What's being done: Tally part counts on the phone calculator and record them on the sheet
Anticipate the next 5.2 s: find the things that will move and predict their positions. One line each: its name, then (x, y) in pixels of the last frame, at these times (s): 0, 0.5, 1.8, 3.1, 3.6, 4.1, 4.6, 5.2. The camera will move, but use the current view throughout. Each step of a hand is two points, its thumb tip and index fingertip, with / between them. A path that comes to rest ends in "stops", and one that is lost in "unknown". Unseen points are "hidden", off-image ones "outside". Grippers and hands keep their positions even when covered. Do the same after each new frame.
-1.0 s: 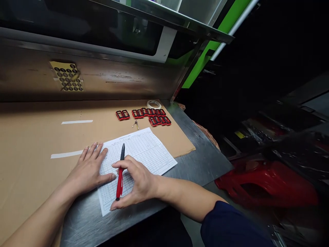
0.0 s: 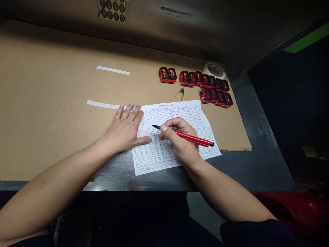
red and black pen: (184, 136) (184, 134) (179, 133) (174, 136) (173, 137) (172, 137) (174, 135) (172, 137)
left hand: (150, 138)/(142, 111) (146, 138)/(140, 112) (143, 146)/(137, 113) (145, 143)/(138, 113) stops
right hand: (159, 126)/(163, 128) (165, 121)/(161, 118) (157, 126)/(160, 129) (153, 130)/(155, 134) (153, 131)/(153, 133) (153, 132)/(154, 134) (154, 129)/(156, 133) (152, 131)/(152, 134)

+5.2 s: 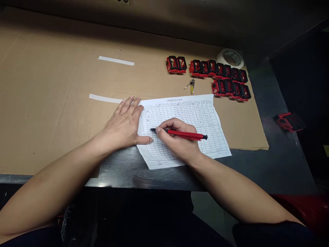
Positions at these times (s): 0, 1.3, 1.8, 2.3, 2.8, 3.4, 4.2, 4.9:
red and black pen: (179, 134) (179, 134) (181, 133) (179, 133) (191, 127) (164, 127) (142, 119) (140, 116)
right hand: (157, 128)/(158, 130) (157, 129)/(158, 132) (159, 129)/(159, 131) (158, 128)/(159, 131) (176, 115)/(166, 121) (151, 141)/(153, 116) (137, 144)/(134, 109) (131, 143)/(130, 105)

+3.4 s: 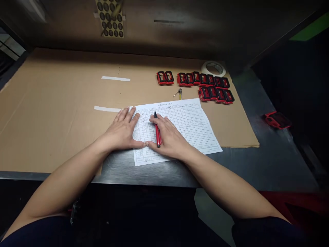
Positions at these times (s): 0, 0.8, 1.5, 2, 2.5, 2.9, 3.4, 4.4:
red and black pen: (157, 130) (139, 125) (137, 122) (132, 123) (135, 123) (137, 121) (158, 99) (169, 100)
black smartphone: hidden hidden hidden hidden outside (115, 124) (130, 112) (140, 111)
left hand: (145, 144)/(138, 115) (106, 239)/outside (101, 226)/(108, 220) (114, 226)/(111, 236) outside/(84, 212) (118, 103)/(122, 112) (147, 106)/(129, 100) (126, 94)/(149, 98)
right hand: (147, 142)/(148, 121) (135, 146)/(132, 116) (130, 145)/(129, 113) (129, 146)/(126, 114) (129, 146)/(127, 112) (129, 148)/(128, 110) (144, 96)/(149, 87) (152, 93)/(159, 93)

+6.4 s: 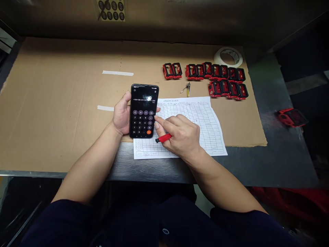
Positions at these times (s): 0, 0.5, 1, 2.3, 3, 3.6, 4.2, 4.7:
right hand: (157, 123)/(154, 116) (157, 125)/(153, 118) (156, 127)/(152, 119) (157, 126)/(155, 118) (156, 128)/(156, 118) (155, 129)/(155, 117) (152, 130)/(152, 114) (151, 130)/(151, 114)

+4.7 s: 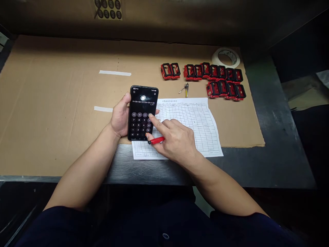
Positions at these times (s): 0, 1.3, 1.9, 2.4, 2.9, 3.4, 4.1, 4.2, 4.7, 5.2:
red and black pen: (160, 140) (160, 139) (161, 140) (161, 139) (161, 139) (161, 139) (161, 139) (161, 140) (162, 143) (160, 149)
right hand: (150, 131)/(149, 115) (149, 131)/(150, 115) (150, 130)/(150, 115) (150, 130)/(150, 115) (150, 130)/(150, 115) (150, 130)/(150, 115) (150, 131)/(150, 115) (150, 131)/(150, 115) (151, 130)/(150, 120) (152, 136)/(151, 133)

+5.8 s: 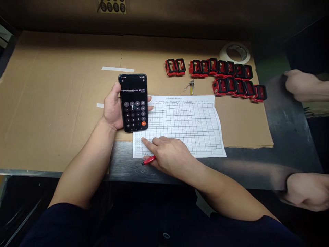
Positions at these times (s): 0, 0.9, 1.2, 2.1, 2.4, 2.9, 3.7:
red and black pen: (151, 159) (153, 159) (159, 149) (147, 136) (147, 138) (167, 141) (205, 140)
right hand: (147, 155)/(145, 139) (152, 151)/(149, 150) (153, 141)/(153, 144) (138, 130)/(139, 111) (137, 133)/(138, 117) (158, 126)/(160, 133) (194, 124)/(181, 112)

